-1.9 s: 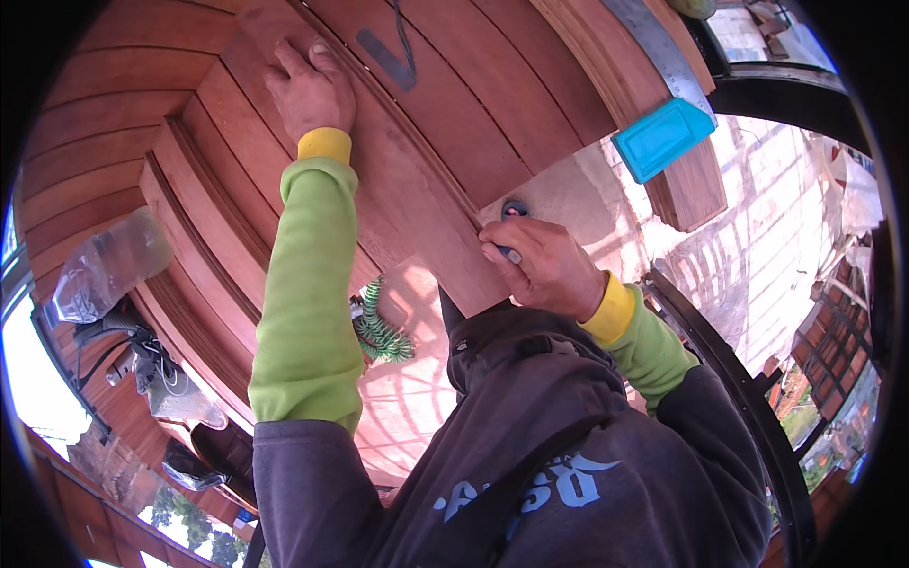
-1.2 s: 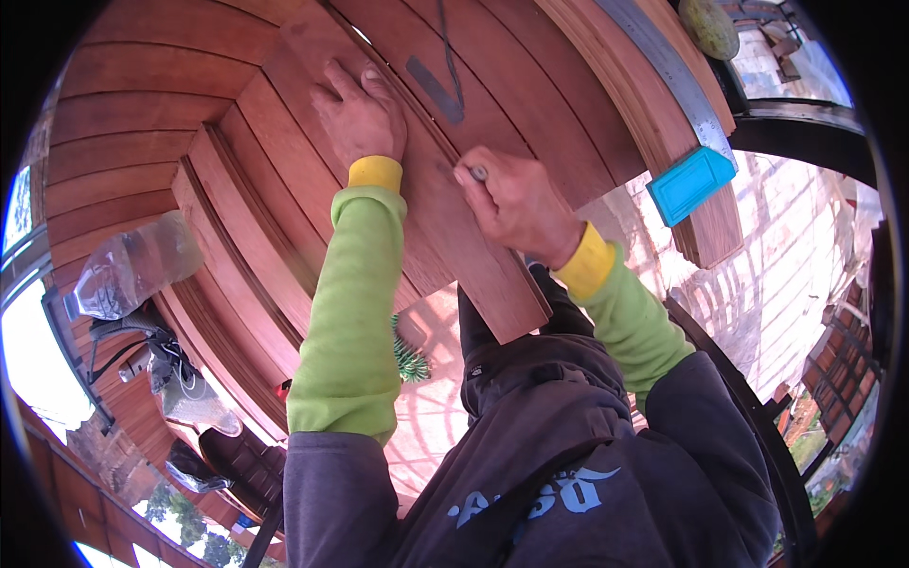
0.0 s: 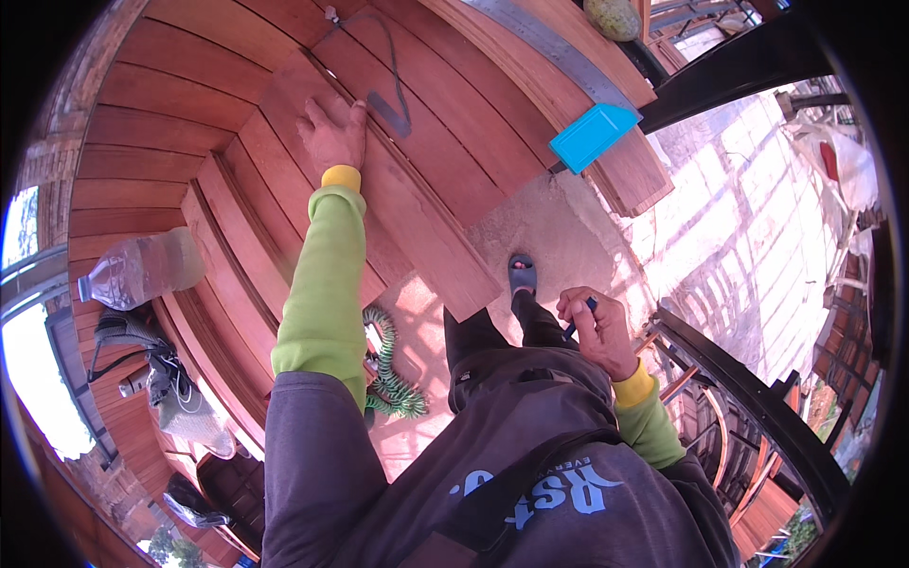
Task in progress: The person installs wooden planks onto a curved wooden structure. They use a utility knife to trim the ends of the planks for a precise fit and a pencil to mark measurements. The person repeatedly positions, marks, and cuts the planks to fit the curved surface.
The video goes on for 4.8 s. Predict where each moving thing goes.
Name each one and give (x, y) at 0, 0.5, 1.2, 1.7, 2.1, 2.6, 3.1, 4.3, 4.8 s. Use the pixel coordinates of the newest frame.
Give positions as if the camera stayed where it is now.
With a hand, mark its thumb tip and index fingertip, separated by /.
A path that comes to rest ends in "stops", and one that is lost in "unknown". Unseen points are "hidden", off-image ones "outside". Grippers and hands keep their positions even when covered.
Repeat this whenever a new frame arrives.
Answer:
reddish wooden plank: (393, 196) (358, 223) (274, 242) (274, 242) (274, 242) (274, 242) (274, 242) (393, 172) (363, 191)
reddish wooden plank: (418, 179) (384, 181) (402, 273) (330, 342) (400, 364) (260, 297) (314, 279) (499, 162) (458, 176)
blue pencil: (579, 318) (512, 279) (539, 414) (503, 381) (477, 356) (443, 323) (516, 259) hidden (600, 302)
left hand: (366, 104)/(308, 102) (331, 155)/(291, 150) (353, 247)/(393, 210) (325, 463)/(313, 352) (351, 479)/(392, 396) (237, 380)/(249, 314) (299, 298)/(304, 275) (353, 147)/(342, 147) (492, 305)/(461, 250)
right hand: (577, 299)/(566, 311) (492, 279)/(489, 288) (506, 428)/(512, 437) (501, 276)/(400, 282) (553, 282)/(408, 269) (435, 345)/(412, 293) (481, 263)/(502, 256) (600, 315)/(588, 330) (579, 284)/(573, 309)

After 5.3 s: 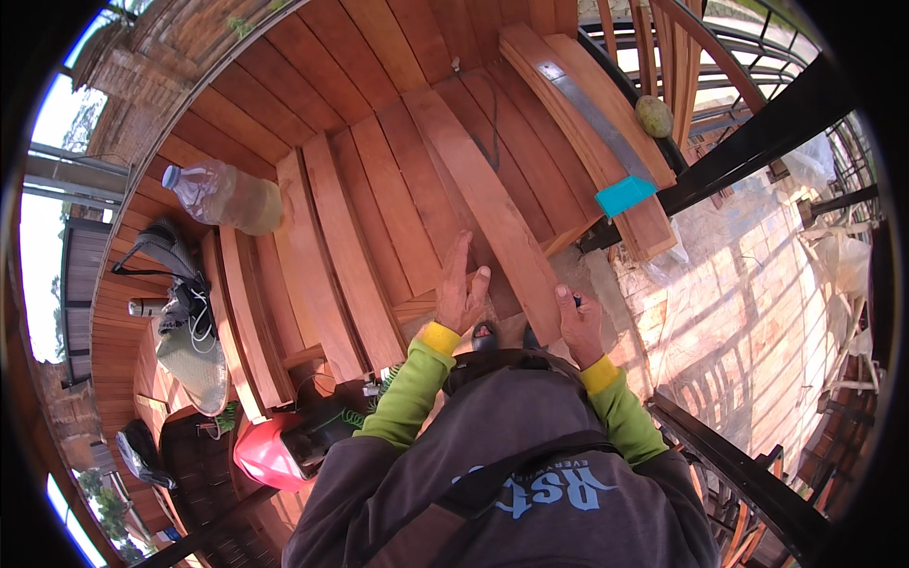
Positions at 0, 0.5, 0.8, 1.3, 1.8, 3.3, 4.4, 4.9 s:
reddish wooden plank: (438, 213) (462, 210) stops
reddish wooden plank: (493, 210) (471, 203) (469, 209) (467, 213) (466, 214) (465, 214) (462, 227) (462, 226)
blue pencil: (577, 301) (539, 301) hidden hidden hidden hidden hidden hidden
left hand: (494, 274)/(466, 235) (455, 189)/(443, 160) (454, 184)/(435, 158) (451, 173)/(426, 150) (467, 159)/(417, 139) (459, 154)/(411, 127) (457, 152)/(406, 130) (454, 153)/(402, 130)
right hand: (560, 287)/(562, 314) (521, 294)/(537, 281) (511, 342)/(541, 297) (521, 329)/(535, 286) (520, 325)/(531, 283) (516, 328)/(532, 296) (478, 336)/(523, 299) (480, 340)/(522, 309)

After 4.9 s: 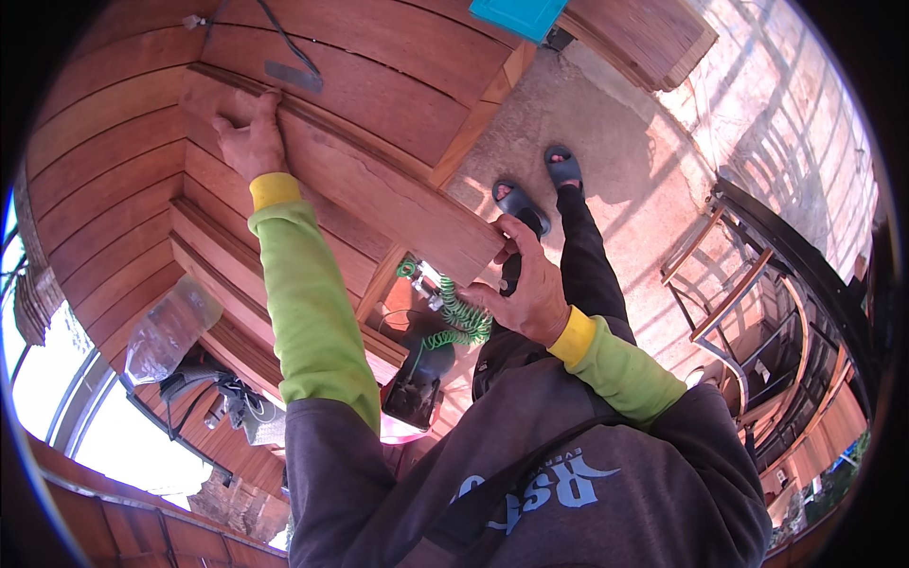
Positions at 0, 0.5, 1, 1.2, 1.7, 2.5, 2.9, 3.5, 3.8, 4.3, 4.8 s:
reddish wooden plank: (348, 170) (346, 173) (343, 172) (335, 167) (331, 162) (327, 150) (326, 152) (329, 155) (331, 154) (336, 151) (365, 164)
left hand: (278, 91)/(217, 122) (280, 93)/(218, 120) (279, 94)/(217, 119) (283, 93)/(220, 119) (283, 93)/(221, 118) (230, 70)/(219, 115) (230, 70)/(217, 116) (228, 71)/(222, 114) (229, 73)/(222, 111) (235, 67)/(202, 119) (295, 87)/(231, 124)
right hand: (468, 295)/(500, 223) (461, 291)/(497, 220) (468, 278)/(500, 217) (471, 277)/(502, 218) (478, 277)/(501, 218) (481, 278)/(510, 219) (482, 281)/(507, 221) (483, 280)/(507, 222) (482, 279)/(507, 220) stops

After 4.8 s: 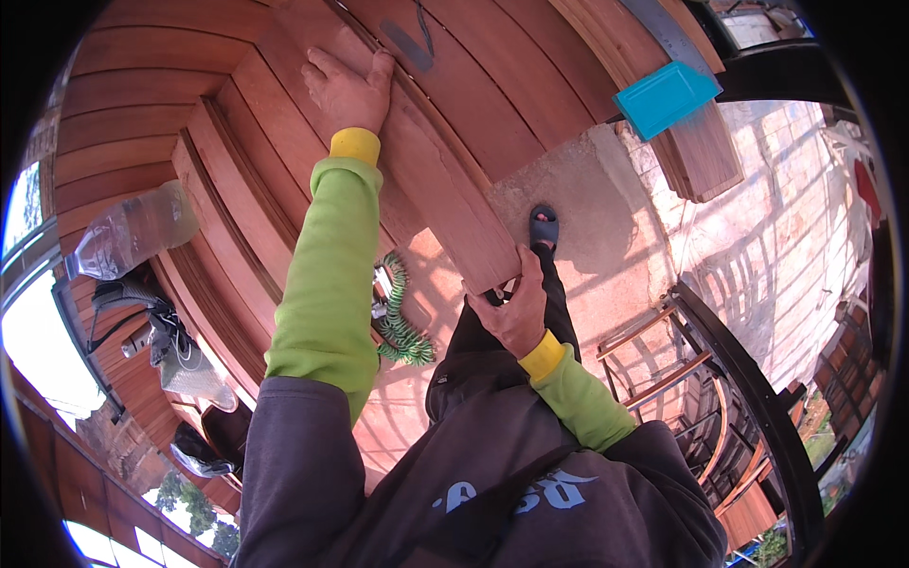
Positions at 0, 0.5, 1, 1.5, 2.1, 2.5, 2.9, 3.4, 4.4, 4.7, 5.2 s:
reddish wooden plank: (419, 153) (417, 160) (413, 155) (413, 135) (389, 114) (398, 115) (398, 114) (402, 116) (404, 126) (402, 130) (410, 126)
blue pencil: hidden hidden hidden (434, 24) outside outside outside outside outside (321, 0) (354, 19)
left hand: (390, 54)/(308, 54) (389, 54)/(308, 52) (391, 53)/(312, 53) (368, 56)/(313, 55) (376, 63)/(320, 57) (379, 62)/(320, 56) (379, 60)/(321, 54) (379, 60)/(320, 54) (373, 62)/(318, 57) (366, 69)/(314, 64) (372, 61)/(321, 55)
right hand: (470, 291)/(517, 243) (467, 298)/(518, 241) (482, 294)/(531, 236) (401, 10)/(404, 23) outside outside outside outside outside outside outside

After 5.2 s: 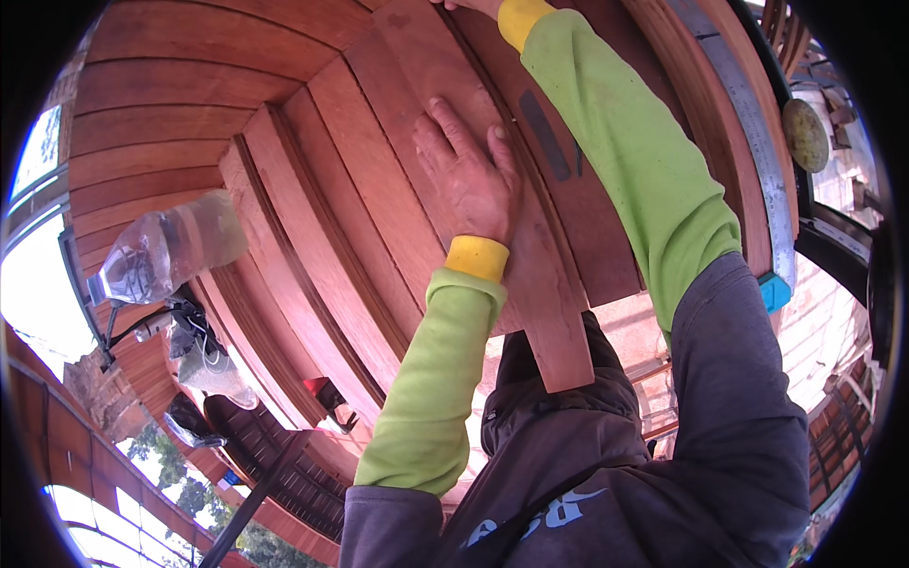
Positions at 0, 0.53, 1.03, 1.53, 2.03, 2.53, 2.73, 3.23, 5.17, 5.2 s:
reddish wooden plank: (524, 224) (522, 235) (527, 234) (531, 243) (534, 246) (528, 251) (526, 253) (528, 252) (506, 225) (505, 226)
blue pencil: (479, 67) (557, 168) (582, 238) (601, 306) (587, 296) (589, 275) (594, 280) (611, 364) hidden hidden
right hand: outside (544, 180)/(558, 187) outside (589, 304)/(587, 299) (581, 297)/(581, 297) (577, 279)/(578, 269) (585, 286)/(586, 278) (597, 369)/(602, 352) outside outside

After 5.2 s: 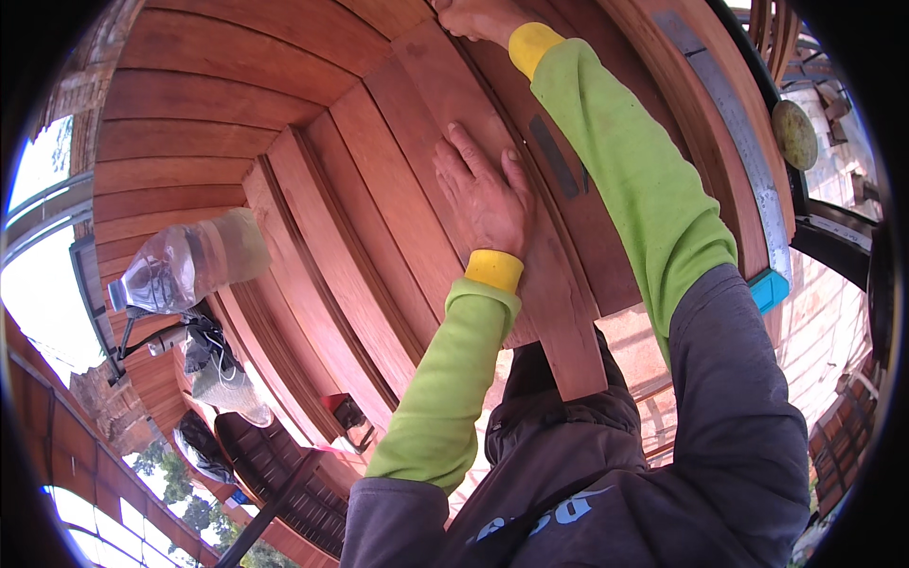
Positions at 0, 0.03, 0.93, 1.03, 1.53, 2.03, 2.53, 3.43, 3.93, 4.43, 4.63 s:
reddish wooden plank: (543, 199) (543, 199) (543, 199) (543, 199) (543, 199) (543, 199) (555, 247) (466, 251) (399, 291) (342, 364) (308, 377)
reddish wooden plank: (525, 239) (525, 240) (525, 248) (534, 243) (530, 244) (510, 213) (467, 234) (418, 329) stops
blue pencil: hidden hidden (510, 90) (454, 27) (522, 85) (655, 343) (638, 382) (630, 420) (596, 424) (557, 428) (538, 425)
left hand: (507, 155)/(451, 129) (507, 155)/(451, 130) (500, 149)/(443, 126) (507, 149)/(450, 124) (502, 150)/(446, 126) (511, 146)/(433, 118) (445, 189)/(401, 175) (500, 415)/(480, 355) (524, 429)/(417, 408) (390, 434)/(344, 426) (339, 420)/(310, 419)
right hand: outside outside (500, 104)/(510, 111) (457, 24)/(467, 26) (508, 105)/(520, 111) (643, 343)/(632, 332) (619, 381)/(612, 386) (605, 435)/(611, 418) (575, 434)/(590, 418) (530, 436)/(536, 420) (512, 429)/(519, 417)

